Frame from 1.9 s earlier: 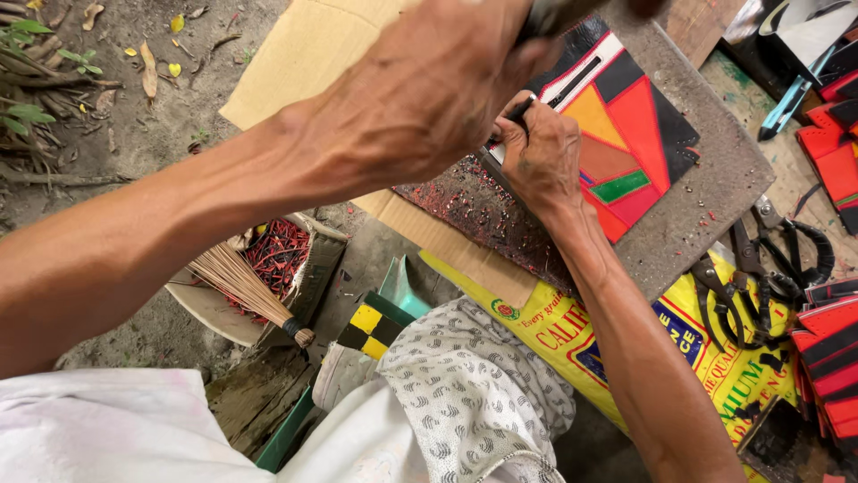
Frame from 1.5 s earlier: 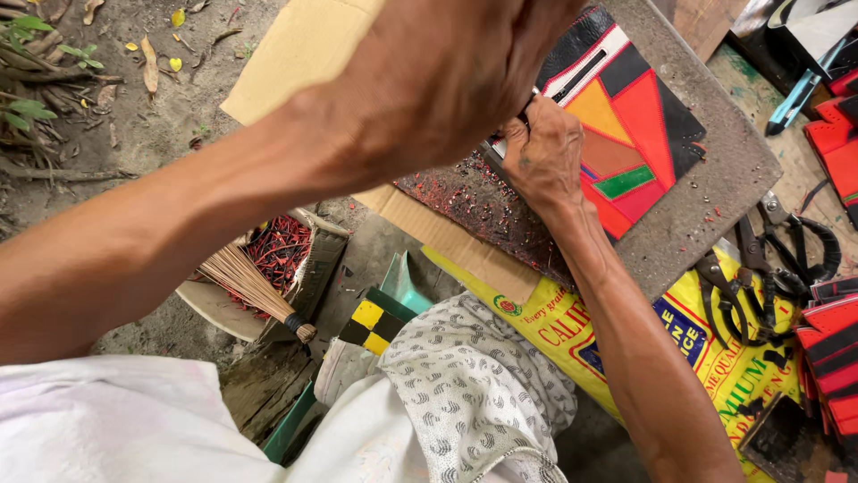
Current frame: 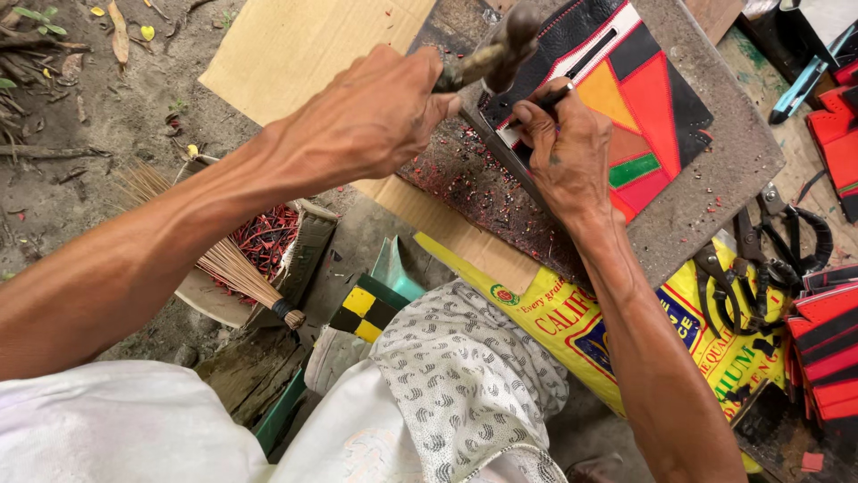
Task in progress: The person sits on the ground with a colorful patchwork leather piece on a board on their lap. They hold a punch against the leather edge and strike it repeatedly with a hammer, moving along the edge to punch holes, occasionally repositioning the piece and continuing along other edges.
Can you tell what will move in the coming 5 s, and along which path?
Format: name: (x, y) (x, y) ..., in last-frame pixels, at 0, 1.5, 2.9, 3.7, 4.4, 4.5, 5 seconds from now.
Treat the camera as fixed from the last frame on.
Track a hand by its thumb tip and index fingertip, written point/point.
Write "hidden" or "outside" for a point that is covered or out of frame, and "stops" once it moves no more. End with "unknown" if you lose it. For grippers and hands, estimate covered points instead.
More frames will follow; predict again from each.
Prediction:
ball-peen hammer with wooden handle: (469, 70) hidden (539, 74) (538, 86) (528, 76) (536, 74) (590, 55)
black metal hole punch: (547, 101) (538, 97) (540, 111) (531, 106) (564, 116) (563, 115) (549, 120)
left hand: (452, 104)/(414, 101) (515, 101)/(504, 39) (529, 108)/(491, 83) (530, 95)/(506, 66) (512, 111)/(453, 103) (516, 114)/(455, 104) (548, 113)/(490, 94)
right hand: (522, 101)/(528, 110) (518, 100)/(524, 100) (520, 106)/(525, 112) (517, 108)/(532, 114) (535, 114)/(544, 115) (533, 118)/(541, 121) (526, 124)/(535, 130)

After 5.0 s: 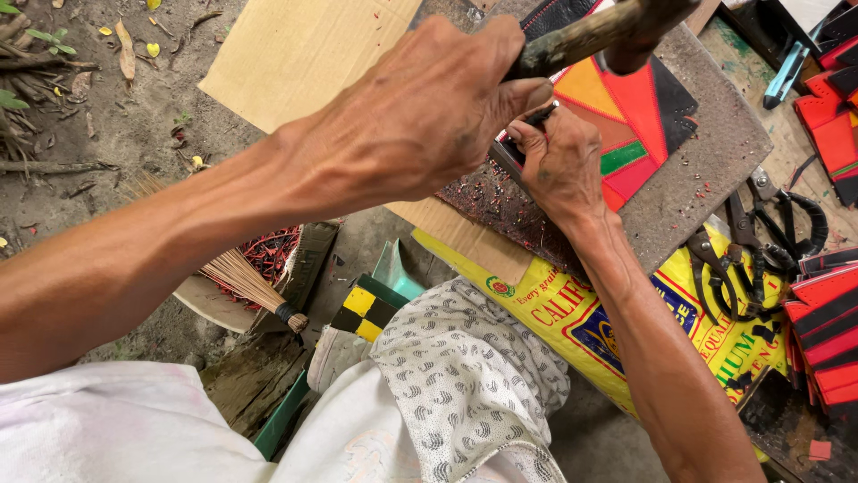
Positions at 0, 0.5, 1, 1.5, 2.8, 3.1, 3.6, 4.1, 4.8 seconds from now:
ball-peen hammer with wooden handle: (563, 46) (565, 16) (521, 75) (523, 80) (564, 36) (506, 82) (480, 122) (482, 125) (460, 135)
black metal hole punch: (536, 115) (535, 117) (555, 117) (551, 118) (538, 126) (550, 126) (567, 136) (566, 137) (547, 139)
left hand: (527, 102)/(471, 87) (513, 105)/(503, 71) (497, 109)/(441, 107) (503, 113)/(451, 106) (526, 88)/(507, 69) (476, 121)/(434, 111) (454, 149)/(421, 141) (459, 153)/(427, 140) (439, 168)/(405, 159)
right hand: (514, 120)/(523, 126) (517, 116)/(521, 117) (531, 116)/(532, 112) (530, 118)/(530, 115) (517, 121)/(528, 127) (526, 124)/(539, 131) (547, 131)/(548, 141) (543, 133)/(547, 143) (532, 143)/(530, 149)

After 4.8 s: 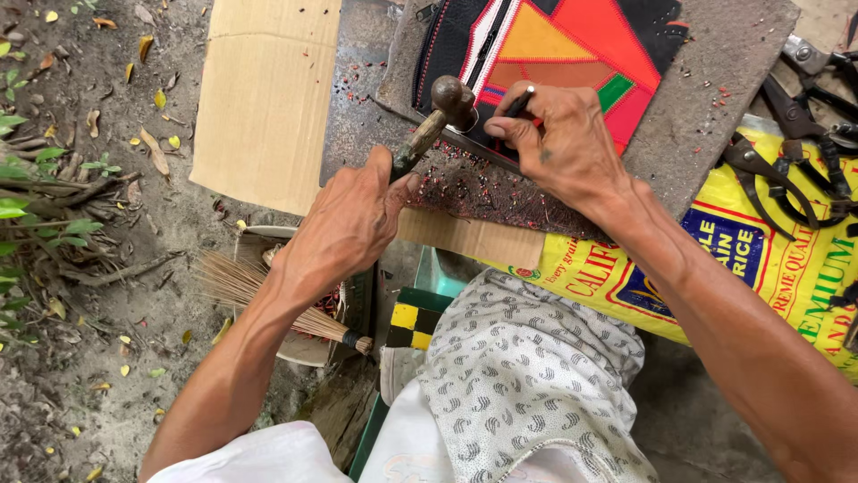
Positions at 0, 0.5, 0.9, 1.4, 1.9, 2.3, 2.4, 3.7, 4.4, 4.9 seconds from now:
ball-peen hammer with wooden handle: (422, 138) (425, 138) (424, 138) (454, 53) (484, 81) (467, 91) (453, 41) (344, 46) (338, 37) (336, 39)
black metal hole punch: (515, 107) (519, 104) (511, 102) (513, 110) (514, 107) (508, 110) (509, 111) (662, 63) (507, 66) (506, 69)
colorful patchwork leather piece: (552, 60) (552, 60) (552, 60) (552, 60) (552, 60) (552, 60) (552, 60) (495, 41) (470, 21) (453, 24)
left hand: (412, 179)/(378, 181) (414, 176)/(378, 182) (412, 177)/(378, 185) (436, 126)/(397, 128) (475, 103)/(425, 101) (452, 124)/(405, 118) (444, 97)/(402, 96) (384, 73)/(352, 47) (389, 71)/(351, 61) (389, 62)/(350, 38)
right hand: (499, 118)/(501, 124) (506, 113)/(507, 124) (502, 118)/(501, 120) (496, 125)/(507, 121) (498, 124)/(508, 118) (493, 126)/(507, 119) (491, 128)/(505, 123) (640, 50)/(642, 61) (487, 65)/(494, 75) (485, 65)/(489, 73)

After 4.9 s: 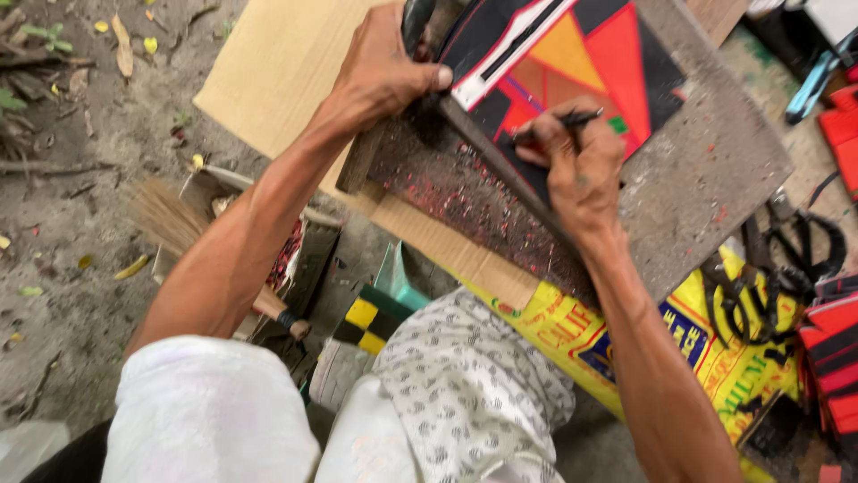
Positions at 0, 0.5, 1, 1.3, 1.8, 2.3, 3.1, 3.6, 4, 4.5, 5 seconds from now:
ball-peen hammer with wooden handle: (413, 30) (396, 7) (524, 49) (523, 90) (547, 36) (496, 33) (494, 75) (537, 94) (526, 96) (495, 99) (454, 126)
black metal hole punch: (560, 123) (545, 123) (540, 117) (530, 115) (528, 109) (523, 111) (544, 113) (530, 120) (529, 120) (521, 123) (538, 113)
colorful patchwork leather piece: (560, 75) (581, 113) stops
left hand: (454, 73)/(426, 35) (437, 1)/outside (501, 97)/(461, 76) (499, 122)/(455, 95) (529, 87)/(505, 53) (524, 83)/(503, 44) (466, 120)/(421, 102) (514, 116)/(474, 86) (503, 114)/(466, 80) (465, 136)/(426, 124) (432, 158)/(401, 153)
right hand: (544, 112)/(542, 120) (524, 116)/(528, 123) (515, 113)/(523, 123) (511, 113)/(518, 119) (502, 110)/(515, 114) (491, 109)/(512, 110) (528, 114)/(530, 113) (507, 120)/(521, 120) (503, 123)/(523, 126) (501, 122)/(522, 121) (520, 107)/(529, 120)

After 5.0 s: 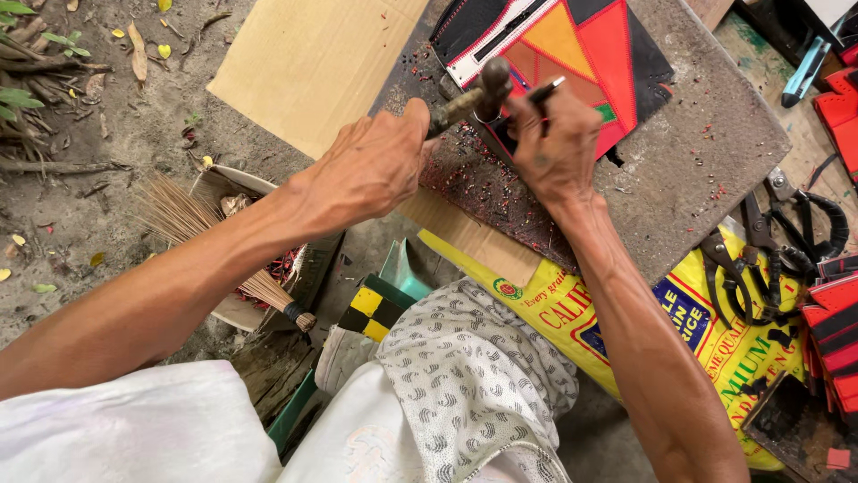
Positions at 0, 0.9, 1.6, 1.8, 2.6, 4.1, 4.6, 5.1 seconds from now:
ball-peen hammer with wooden handle: (456, 109) (473, 124) (467, 67) (473, 33) hidden (547, 71) (529, 84) (510, 71)
black metal hole punch: (538, 97) (652, 149) (549, 106) (549, 106) (532, 104) (542, 113) (536, 117) (560, 116)
left hand: (435, 140)/(405, 135) (427, 154)/(421, 150) (444, 104)/(408, 102) (457, 82)/(414, 71) (516, 44)/(536, 8) (520, 92)/(484, 67) (515, 101)/(472, 89) (486, 113)/(433, 98)
right hand: (520, 90)/(529, 105) (643, 134)/(633, 142) (529, 105)/(531, 114) (527, 104)/(532, 114) (509, 109)/(527, 114) (517, 116)/(533, 120) (517, 118)/(531, 119) (539, 118)/(543, 112)

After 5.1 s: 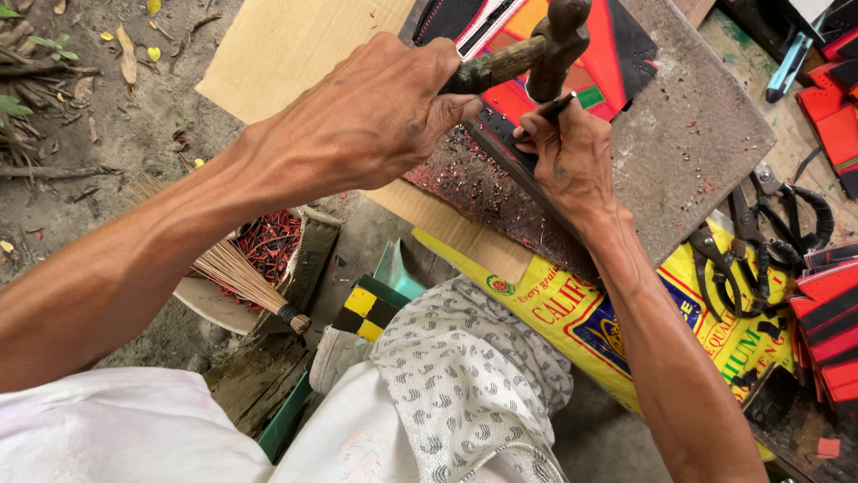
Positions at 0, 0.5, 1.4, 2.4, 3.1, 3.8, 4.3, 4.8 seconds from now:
ball-peen hammer with wooden handle: (499, 64) (537, 39) hidden (469, 123) (468, 124) (467, 123) (460, 126) (577, 100)
black metal hole punch: (550, 111) (543, 121) (536, 119) (562, 122) (576, 144) (570, 146) (566, 147) (559, 144)
left hand: (476, 107)/(423, 93) (519, 81)/(492, 52) (526, 26)/(526, 33) (444, 150)/(413, 143) (441, 155)/(409, 146) (442, 156)/(409, 143) (436, 155)/(410, 144) (556, 134)/(522, 106)
right hand: (529, 114)/(533, 107) (521, 122)/(531, 130) (510, 125)/(530, 129) (544, 124)/(546, 131) (559, 140)/(553, 149) (548, 144)/(554, 152) (541, 147)/(550, 154) (535, 144)/(546, 152)

